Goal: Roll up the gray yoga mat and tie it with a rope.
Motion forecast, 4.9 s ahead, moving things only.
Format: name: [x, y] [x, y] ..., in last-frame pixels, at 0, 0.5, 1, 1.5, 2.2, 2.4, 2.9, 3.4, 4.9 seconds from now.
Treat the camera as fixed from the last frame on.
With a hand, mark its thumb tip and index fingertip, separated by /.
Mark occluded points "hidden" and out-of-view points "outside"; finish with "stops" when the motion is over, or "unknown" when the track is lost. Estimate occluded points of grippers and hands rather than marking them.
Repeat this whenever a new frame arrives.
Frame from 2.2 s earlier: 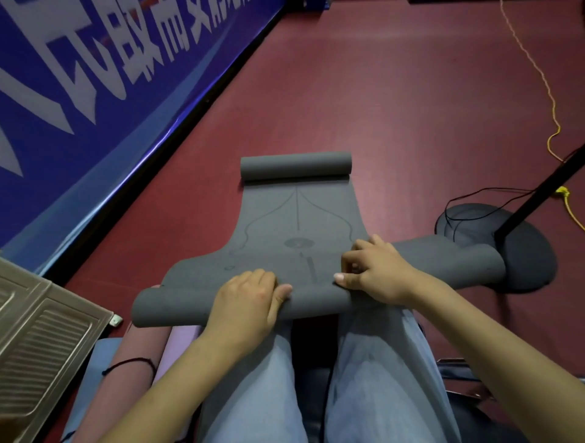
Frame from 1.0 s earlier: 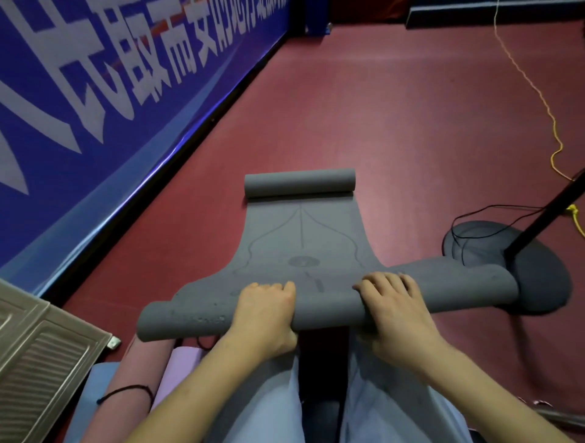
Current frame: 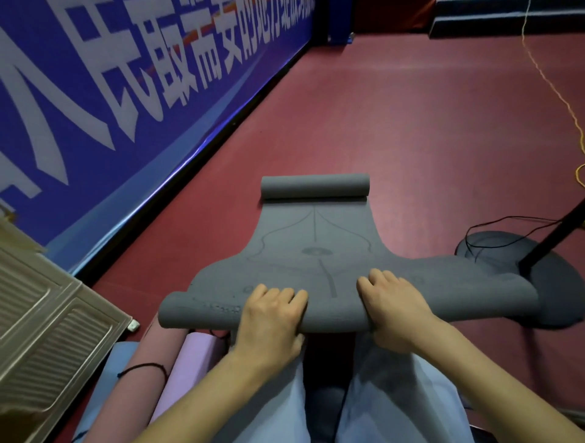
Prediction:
gray yoga mat: [327, 279] [326, 286] [322, 280] [320, 283] [325, 279] [325, 274] [322, 267] [320, 265] [326, 268]
left hand: [290, 349]/[295, 317] [278, 339]/[292, 314] [297, 317]/[301, 302] [297, 333]/[304, 291] [304, 321]/[312, 290] [320, 329]/[308, 285] [288, 333]/[302, 297] [302, 300]/[308, 281] [311, 304]/[312, 287]
right hand: [376, 321]/[365, 292] [358, 335]/[354, 289] [353, 325]/[344, 299] [359, 343]/[341, 316] [365, 326]/[358, 301] [355, 314]/[345, 287] [352, 308]/[340, 285] [350, 305]/[339, 281] [349, 302]/[343, 280]

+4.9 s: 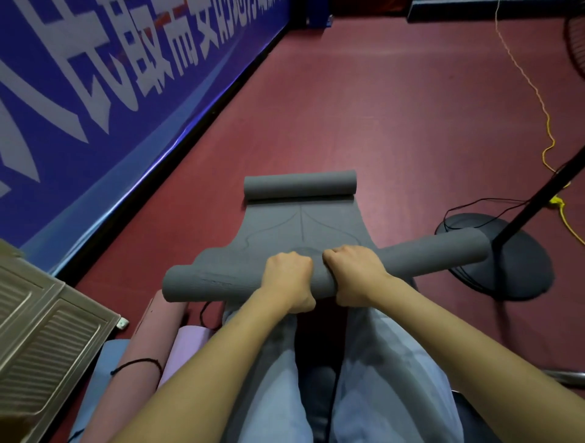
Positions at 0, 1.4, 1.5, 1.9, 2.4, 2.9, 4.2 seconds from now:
gray yoga mat: [316, 256] [324, 278] [326, 279] [317, 281] [317, 277] [312, 270] [314, 259]
left hand: [303, 291]/[304, 275] [313, 327]/[310, 301] [316, 326]/[310, 299] [320, 326]/[308, 283] [313, 312]/[302, 282] [312, 307]/[306, 275] [305, 291]/[298, 256]
right hand: [338, 287]/[333, 267] [353, 338]/[344, 307] [354, 333]/[344, 305] [338, 322]/[326, 288] [332, 319]/[327, 285] [329, 298]/[320, 269] [328, 279]/[324, 254]

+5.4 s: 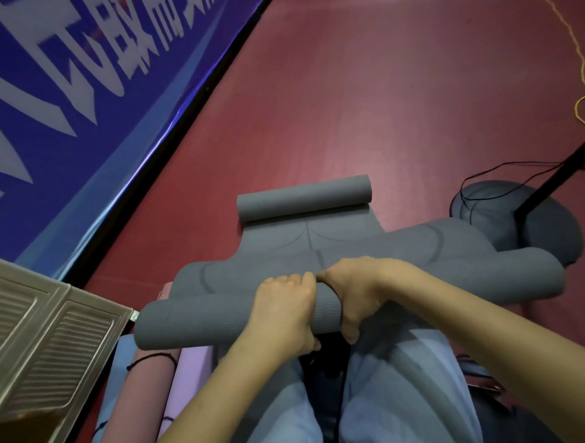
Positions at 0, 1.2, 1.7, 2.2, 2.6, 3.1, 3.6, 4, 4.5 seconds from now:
gray yoga mat: [325, 288] [318, 274] [316, 271] [313, 260] [310, 257] [317, 252] [326, 280] [344, 310] [338, 300]
left hand: [313, 332]/[307, 285] [324, 324]/[303, 266] [313, 305]/[305, 267] [322, 295]/[299, 251] [316, 303]/[297, 248] [309, 286]/[296, 247] [315, 320]/[302, 277] [336, 363]/[319, 318] [336, 350]/[314, 285]
right hand: [348, 341]/[323, 299] [342, 313]/[319, 269] [335, 309]/[329, 262] [325, 286]/[318, 243] [329, 288]/[318, 246] [336, 283]/[328, 235] [353, 308]/[343, 267] [378, 353]/[360, 303] [363, 343]/[340, 298]

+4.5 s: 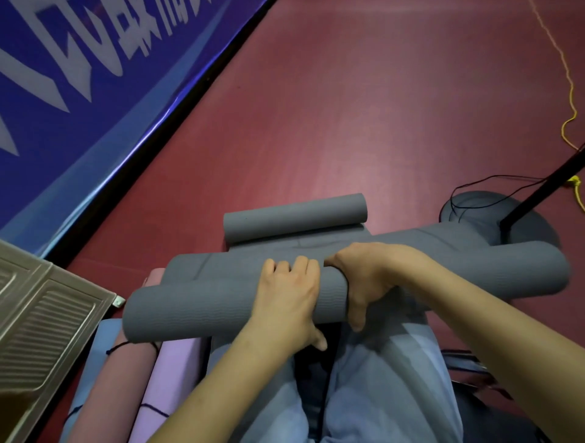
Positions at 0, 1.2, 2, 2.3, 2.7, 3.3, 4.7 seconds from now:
gray yoga mat: [331, 288] [326, 266] [320, 249] [319, 246] [332, 238] [353, 295] [331, 273]
left hand: [326, 337]/[309, 272] [313, 304]/[305, 252] [312, 291]/[302, 227] [311, 272]/[299, 232] [309, 268]/[296, 230] [320, 342]/[307, 289] [325, 313]/[314, 249]
right hand: [354, 330]/[333, 286] [346, 306]/[333, 261] [338, 281]/[319, 238] [329, 282]/[318, 235] [370, 272]/[355, 222] [407, 341]/[388, 284] [356, 311]/[343, 258]

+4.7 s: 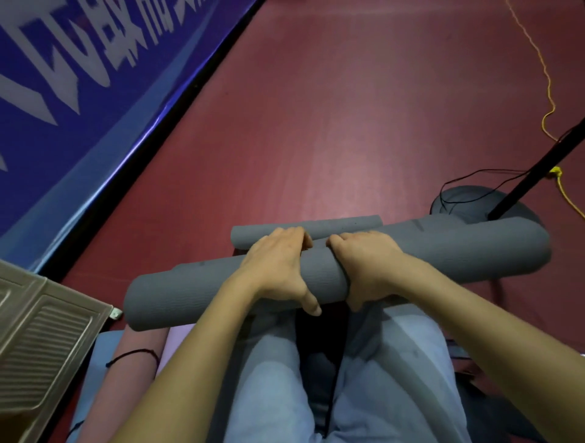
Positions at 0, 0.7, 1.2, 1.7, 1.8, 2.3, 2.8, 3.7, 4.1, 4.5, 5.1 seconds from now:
gray yoga mat: [325, 272] [320, 263] [318, 251] [317, 246] [317, 243] [315, 238] [316, 243] [331, 273] [325, 267] [322, 262] [324, 254]
left hand: [322, 311]/[308, 249] [304, 295]/[293, 250] [306, 293]/[288, 240] [307, 281]/[287, 234] [305, 284]/[285, 232] [300, 271]/[281, 232] [300, 274]/[283, 231] [307, 304]/[305, 277] [315, 302]/[296, 259] [309, 302]/[291, 255] [307, 299]/[290, 227]
right hand: [352, 307]/[337, 257] [337, 303]/[327, 245] [335, 280]/[317, 239] [337, 274]/[320, 224] [335, 273]/[318, 225] [334, 264]/[325, 216] [337, 264]/[325, 218] [364, 305]/[344, 253] [356, 297]/[337, 244] [348, 292]/[337, 246] [343, 282]/[333, 236]

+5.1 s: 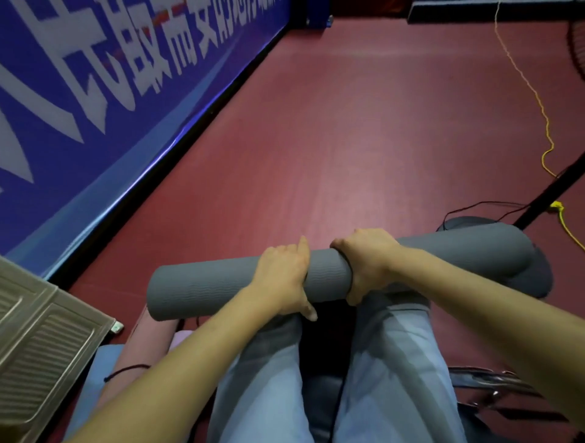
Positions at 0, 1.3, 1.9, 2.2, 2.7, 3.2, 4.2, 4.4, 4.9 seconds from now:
gray yoga mat: [331, 275] [332, 277] [343, 310] [338, 293] [335, 286] [331, 284] [348, 294] [350, 303] [348, 298]
left hand: [314, 318]/[299, 248] [308, 311]/[299, 265] [322, 351]/[310, 311] [319, 323]/[322, 288] [317, 299]/[310, 259] [317, 320]/[287, 249] [305, 328]/[289, 278] [309, 344]/[290, 290] [310, 345]/[291, 299]
right hand: [349, 303]/[340, 258] [356, 302]/[340, 251] [372, 349]/[350, 288] [360, 325]/[343, 267] [372, 338]/[355, 256] [370, 312]/[349, 263] [390, 320]/[352, 259] [400, 336]/[356, 270] [389, 329]/[357, 264]

